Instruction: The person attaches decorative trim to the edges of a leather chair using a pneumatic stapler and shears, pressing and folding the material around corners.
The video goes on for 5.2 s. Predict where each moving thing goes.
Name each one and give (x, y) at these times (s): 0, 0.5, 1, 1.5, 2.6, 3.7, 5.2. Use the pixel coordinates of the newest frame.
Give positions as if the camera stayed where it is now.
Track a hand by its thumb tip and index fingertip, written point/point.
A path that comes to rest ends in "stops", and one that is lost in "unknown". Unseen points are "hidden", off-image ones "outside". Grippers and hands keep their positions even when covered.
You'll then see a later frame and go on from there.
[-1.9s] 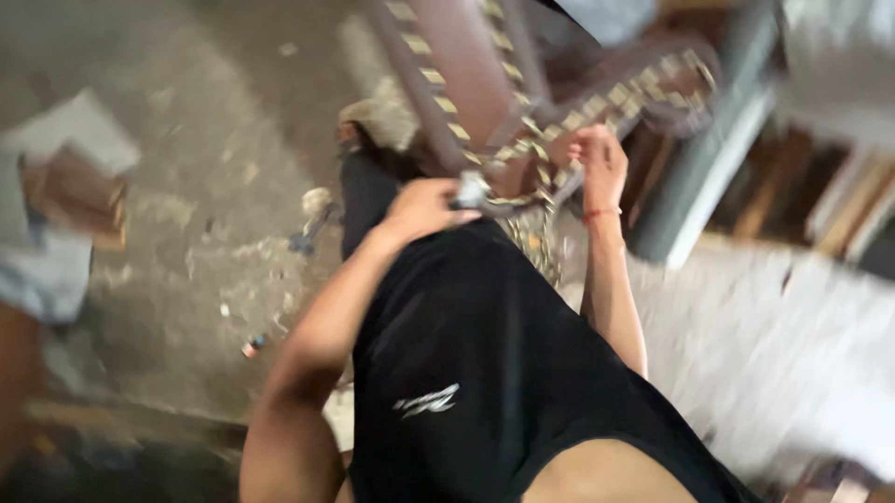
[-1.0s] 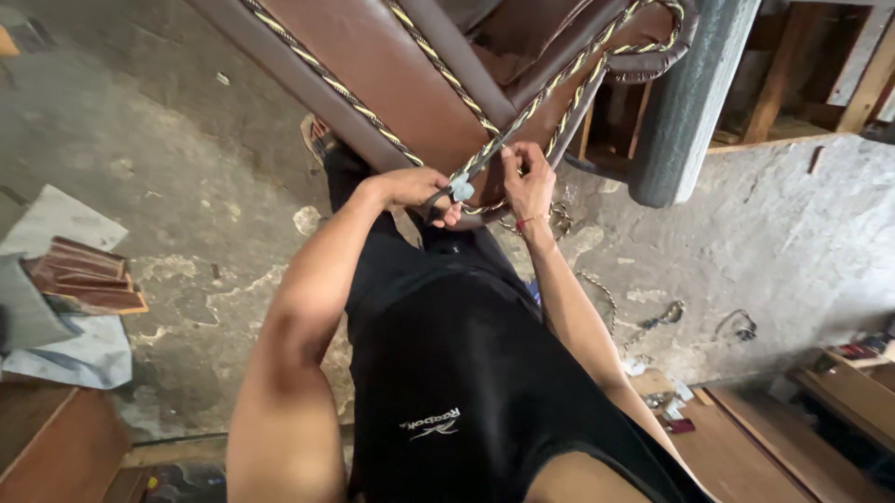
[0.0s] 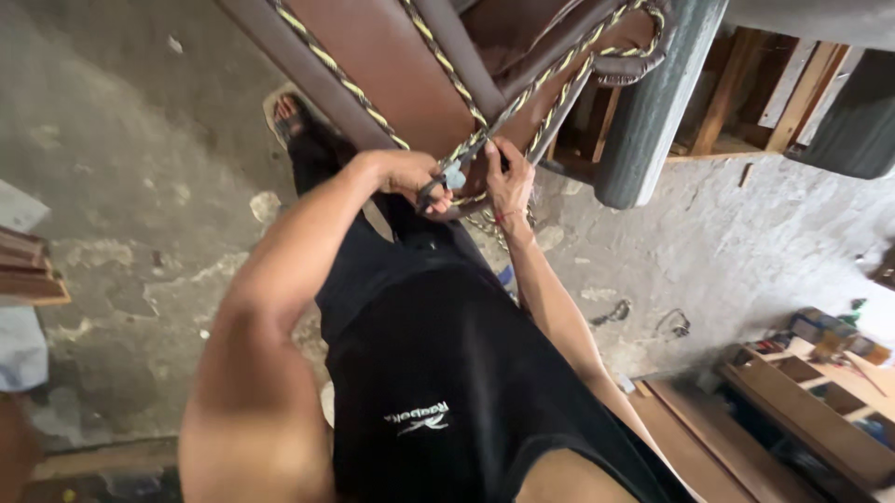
large black-handled shears: (457, 163) (461, 167) (467, 177) (469, 170) (338, 31) outside outside
left hand: (446, 203)/(448, 203) (443, 203)/(443, 202) (445, 211)/(444, 209) (439, 207)/(440, 201) (344, 92)/(332, 89) (467, 106)/(477, 93) (462, 87)/(472, 64)
right hand: (490, 146)/(495, 142) (493, 145)/(497, 139) (497, 158)/(499, 155) (502, 157)/(504, 152) (481, 152)/(472, 125) (492, 119)/(480, 97) (495, 91)/(486, 78)

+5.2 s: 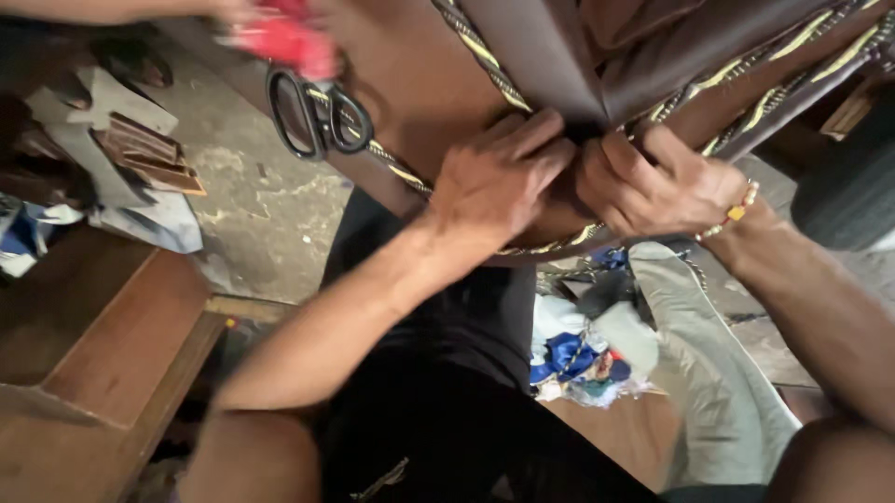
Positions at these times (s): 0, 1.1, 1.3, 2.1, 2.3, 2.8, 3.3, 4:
left hand: (538, 180)/(562, 147) (557, 188)/(563, 165) (528, 195)/(557, 170) (520, 177)/(546, 166) (522, 180)/(565, 163) (536, 159)/(564, 143) (537, 148)/(564, 138) (537, 171)/(568, 135)
right hand: (607, 181)/(591, 162) (598, 176)/(605, 154) (576, 200)/(593, 187) (554, 186)/(583, 170) (557, 172)/(582, 166) (563, 165)/(576, 170) (555, 160)/(567, 172) (535, 190)/(566, 152)

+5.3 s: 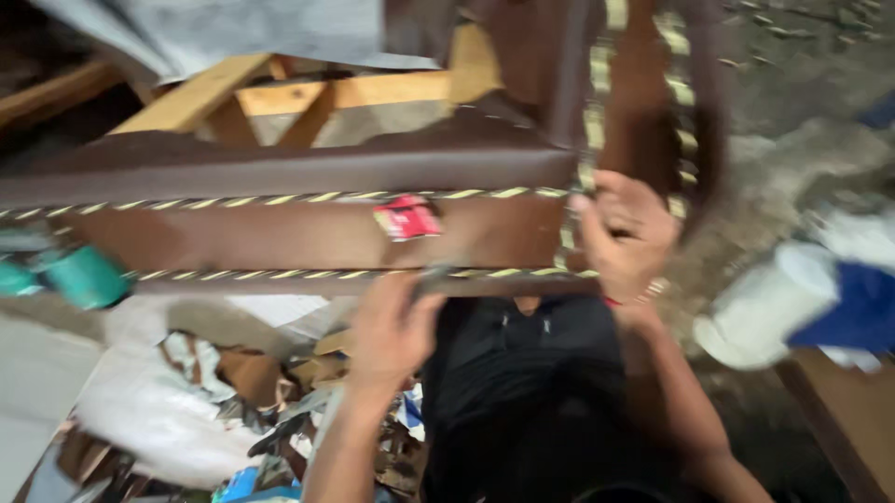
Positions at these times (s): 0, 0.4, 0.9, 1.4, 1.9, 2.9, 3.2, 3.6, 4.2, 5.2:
large black-handled shears: (427, 279) (500, 242) (470, 217) (459, 215) (454, 216) (436, 206) (434, 208) (440, 211) (421, 230) (367, 271)
left hand: (432, 297)/(414, 277) (525, 244)/(530, 201) (512, 219)/(546, 167) (508, 215)/(553, 164) (502, 219)/(549, 171) (490, 208)/(533, 174) (498, 218)/(531, 192) (490, 213)/(521, 182) (497, 207)/(523, 172) (438, 245)/(460, 197)
right hand: (584, 200)/(597, 186) (612, 190)/(625, 183) (584, 184)/(595, 173) (577, 182)/(597, 165) (574, 187)/(589, 172) (581, 162)/(584, 157) (578, 179)/(581, 163) (582, 178)/(586, 165) (564, 158)/(583, 155) (576, 167)/(571, 154)

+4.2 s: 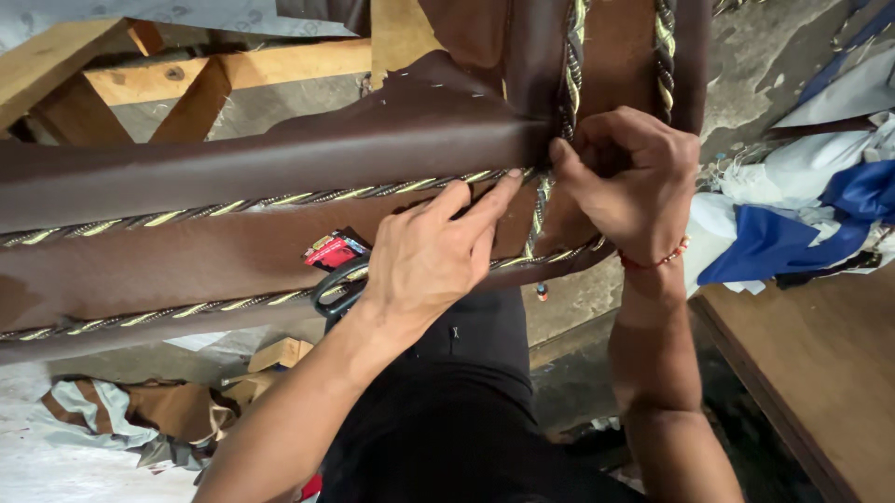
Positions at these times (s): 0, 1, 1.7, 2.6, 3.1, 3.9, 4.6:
large black-handled shears: (399, 254) (343, 311) (107, 295) (94, 357) hidden hidden hidden
left hand: (490, 216)/(520, 171) (425, 271)/(450, 215) (139, 273)/(48, 276) (388, 231)/(358, 217) (392, 244)/(372, 223) (390, 254)/(369, 220) (399, 228)/(374, 219)
right hand: (558, 143)/(580, 137) (574, 153)/(571, 140) (491, 193)/(458, 198) (434, 186)/(395, 188) (424, 176)/(389, 169) (458, 182)/(404, 183) (401, 197)/(370, 204)

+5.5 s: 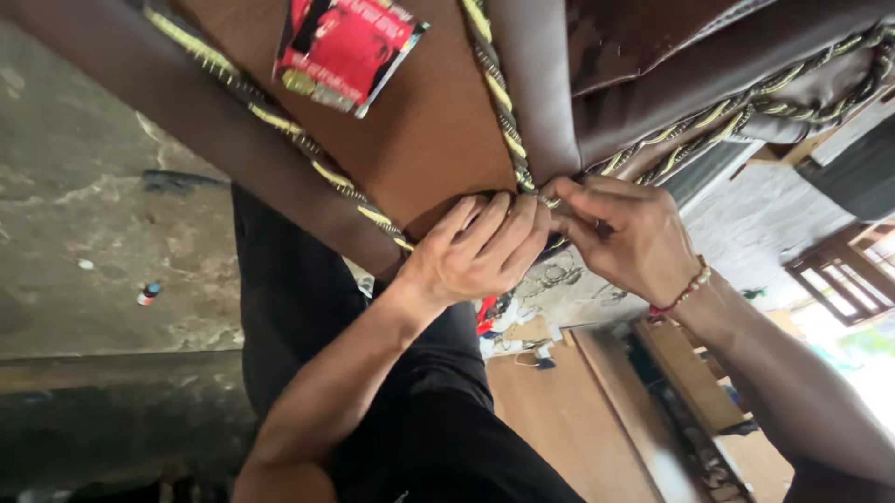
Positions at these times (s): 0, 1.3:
left hand: (531, 227)/(536, 207) (520, 238)/(553, 223)
right hand: (560, 227)/(558, 190) (591, 240)/(608, 220)

